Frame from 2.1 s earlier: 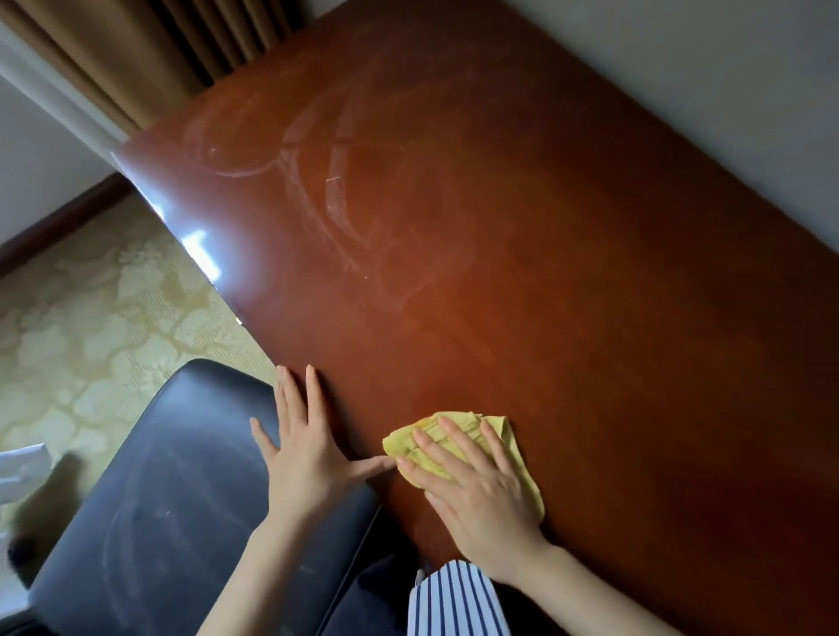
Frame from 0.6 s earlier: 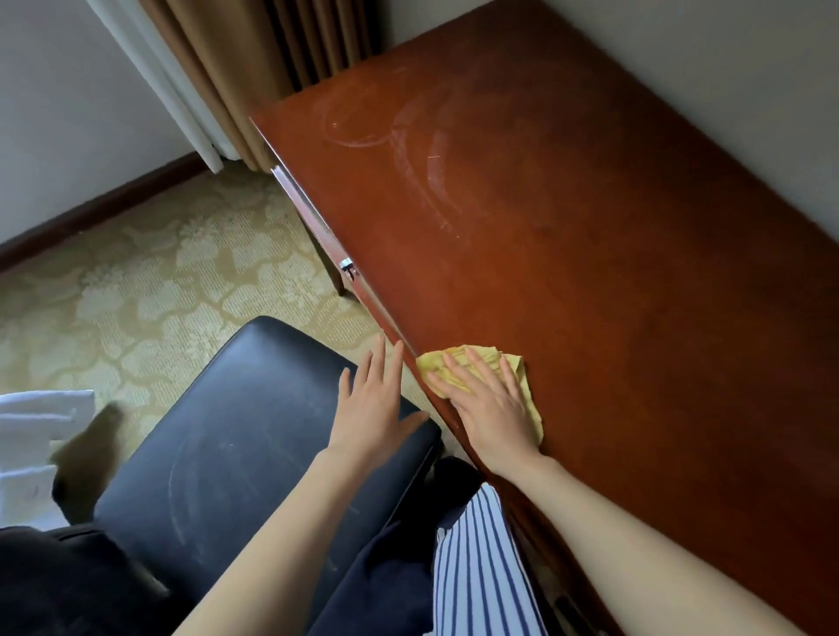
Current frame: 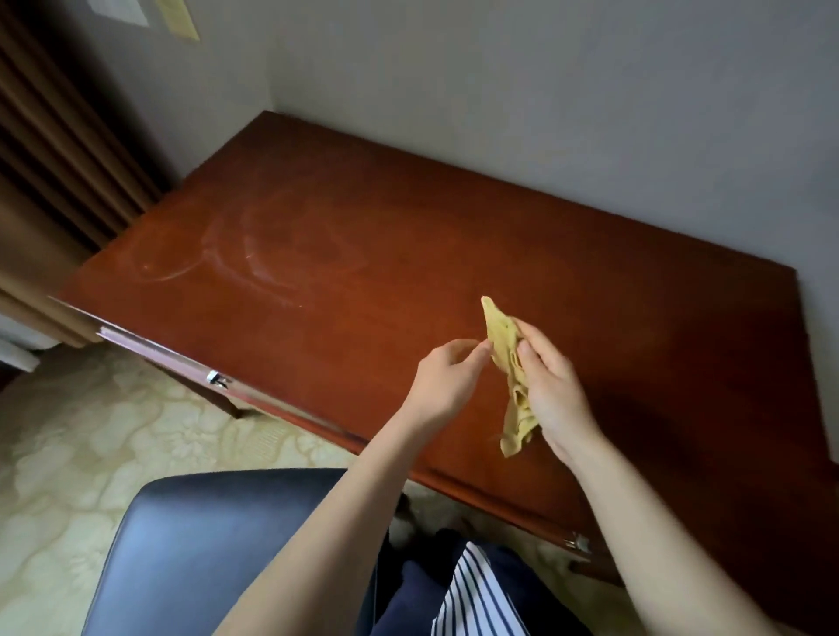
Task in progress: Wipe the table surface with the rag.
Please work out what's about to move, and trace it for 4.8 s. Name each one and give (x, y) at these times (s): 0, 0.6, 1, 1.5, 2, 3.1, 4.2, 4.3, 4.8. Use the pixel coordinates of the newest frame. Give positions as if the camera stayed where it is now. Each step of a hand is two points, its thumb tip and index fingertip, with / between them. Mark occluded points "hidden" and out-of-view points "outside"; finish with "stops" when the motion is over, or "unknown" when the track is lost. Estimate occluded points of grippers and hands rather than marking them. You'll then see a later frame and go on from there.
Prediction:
yellow rag: (511, 375) (599, 321) (550, 303) (456, 219) (341, 188) (436, 230) (427, 335) (456, 323) (507, 294)
left hand: (490, 338)/(492, 348) (620, 282)/(625, 287) (559, 256)/(575, 264) (462, 180)/(486, 202) (349, 155)/(367, 175) (335, 265)/(350, 235) (368, 273)/(394, 254) (364, 276)/(389, 258) (356, 278)/(386, 255)
right hand: (517, 341)/(497, 317) (609, 282)/(591, 240) (551, 268)/(540, 231) (457, 207)/(456, 173) (351, 192)/(360, 166) (414, 228)/(415, 207) (404, 337)/(402, 311) (434, 321)/(434, 300) (494, 282)/(505, 261)

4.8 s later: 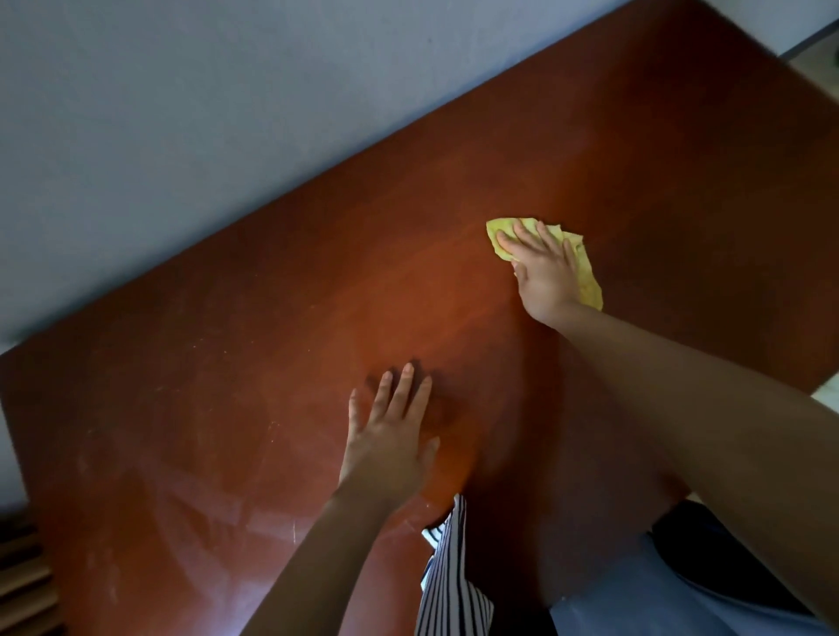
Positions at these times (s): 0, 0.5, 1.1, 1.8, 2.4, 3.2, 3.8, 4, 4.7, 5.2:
yellow rag: (548, 258) (533, 481) (498, 588) (562, 447) outside outside outside outside outside outside
left hand: (436, 426)/(423, 366) (392, 599)/(395, 512) outside/(425, 540) outside/(399, 583) outside outside outside outside outside outside
right hand: (520, 260)/(501, 229) (495, 467)/(481, 427) (485, 616)/(450, 577) (533, 436)/(527, 393) outside/(333, 614) outside outside/(224, 614) outside outside outside

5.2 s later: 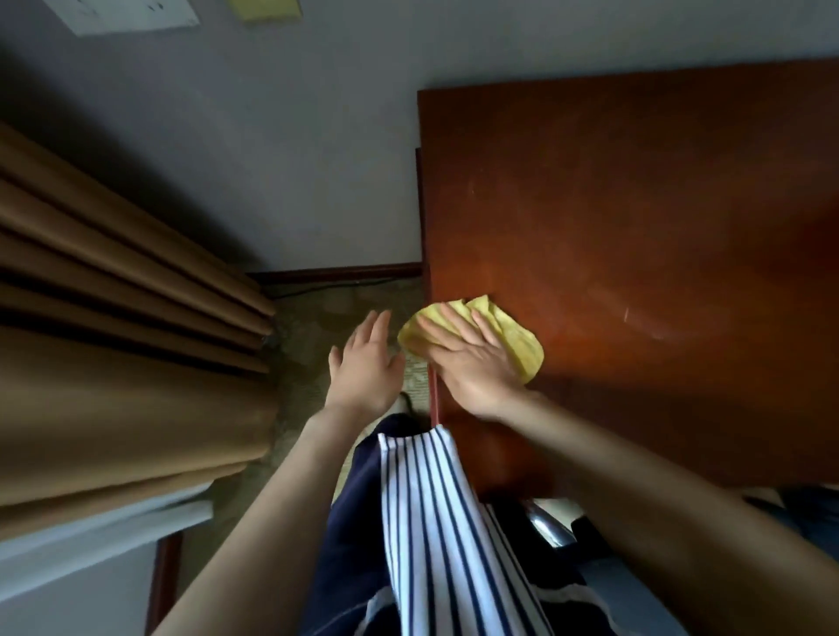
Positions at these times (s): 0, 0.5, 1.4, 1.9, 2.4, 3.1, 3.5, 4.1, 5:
yellow rag: (472, 338) (566, 442) (692, 306) (616, 373) (733, 324) (596, 307) (585, 380) (509, 247) (550, 380)
left hand: (399, 346)/(382, 303) (475, 406)/(430, 351) (522, 356)/(448, 295) (518, 351)/(449, 294) (532, 385)/(450, 296) (533, 384)/(453, 294) (515, 385)/(462, 294) (456, 315)/(420, 278) (489, 426)/(451, 326)
right hand: (434, 359)/(406, 337) (541, 475)/(497, 459) (645, 296)/(652, 258) (576, 393)/(553, 360) (702, 322)/(682, 286) (557, 314)/(536, 277) (561, 403)/(519, 377) (493, 252)/(456, 227) (521, 417)/(489, 383)

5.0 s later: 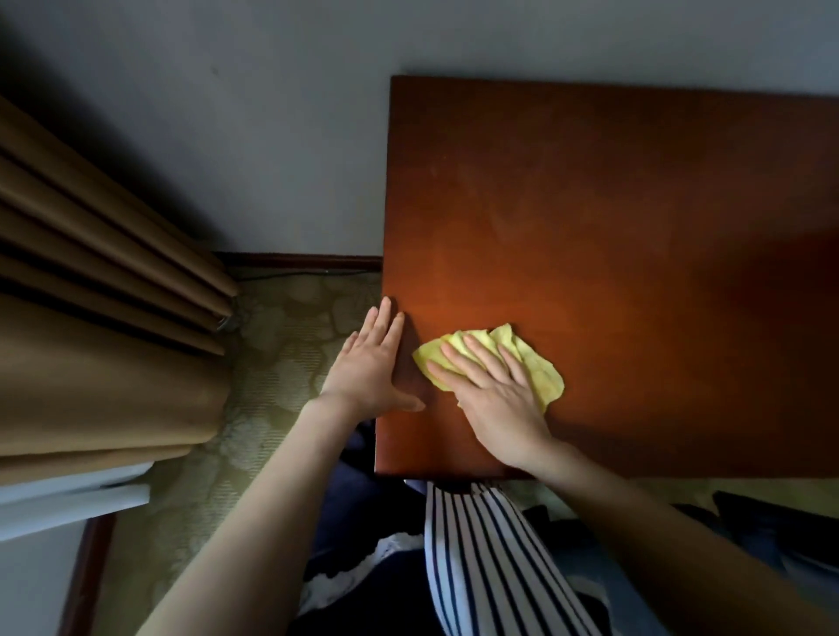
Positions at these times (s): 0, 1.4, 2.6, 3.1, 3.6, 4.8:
yellow rag: (490, 365) (459, 177) (511, 174) (473, 148) (537, 234) (560, 261)
left hand: (425, 404)/(399, 303) (411, 241)/(391, 197) (449, 206)/(414, 174) (441, 202)/(411, 169) (441, 203)/(413, 171) (438, 209)/(410, 175)
right hand: (459, 399)/(430, 363) (429, 180)/(418, 146) (491, 183)/(466, 156) (454, 158)/(429, 129) (524, 255)/(495, 229) (538, 273)/(522, 237)

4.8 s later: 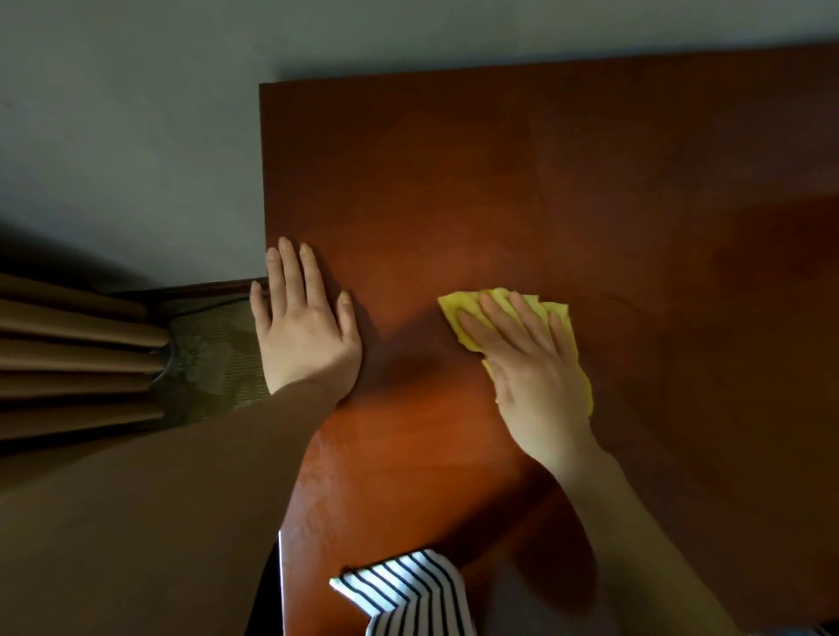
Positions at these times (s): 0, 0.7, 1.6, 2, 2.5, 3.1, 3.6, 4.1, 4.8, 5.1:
yellow rag: (520, 341) (584, 129) (480, 309) (441, 140) (343, 152) (558, 224) (539, 108) (443, 258) (670, 332) (700, 227)
left hand: (341, 291)/(297, 242) (345, 290)/(303, 240) (345, 289)/(302, 240) (346, 290)/(305, 243) (341, 286)/(300, 239) (345, 290)/(303, 241) (345, 289)/(301, 240) (349, 291)/(302, 240) (514, 258)/(496, 202) (518, 252)/(499, 194)
right hand: (493, 358)/(465, 311) (555, 122)/(549, 83) (448, 324)/(415, 293) (410, 144)/(381, 112) (304, 169)/(268, 143) (541, 239)/(512, 200) (503, 111)/(497, 71) (410, 271)/(375, 232) (630, 334)/(611, 288) (664, 219)/(655, 174)

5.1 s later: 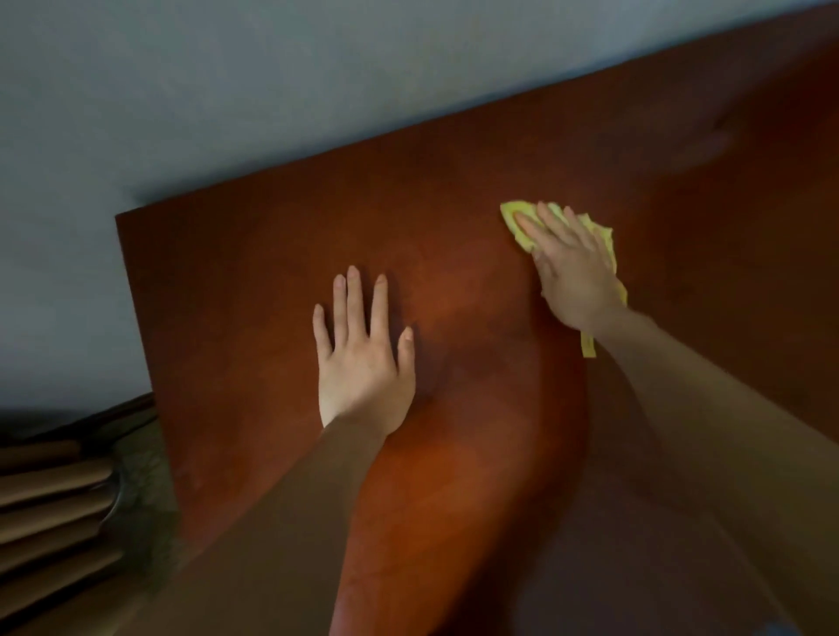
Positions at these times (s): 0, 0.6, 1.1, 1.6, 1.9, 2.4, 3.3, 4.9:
yellow rag: (570, 252) (489, 236) (528, 377) (520, 214) (487, 181) (494, 334) (648, 217) (697, 185)
left hand: (405, 324)/(375, 272) (398, 323)/(369, 268) (410, 331)/(380, 276) (398, 322)/(380, 272) (387, 321)/(377, 272) (390, 322)/(376, 274) (536, 408)/(478, 266) (538, 422)/(487, 266)
right hand: (538, 251)/(519, 213) (456, 247)/(425, 217) (514, 406)/(472, 388) (503, 222)/(475, 197) (454, 183)/(430, 156) (462, 344)/(429, 315) (630, 214)/(607, 180) (680, 178)/(660, 147)

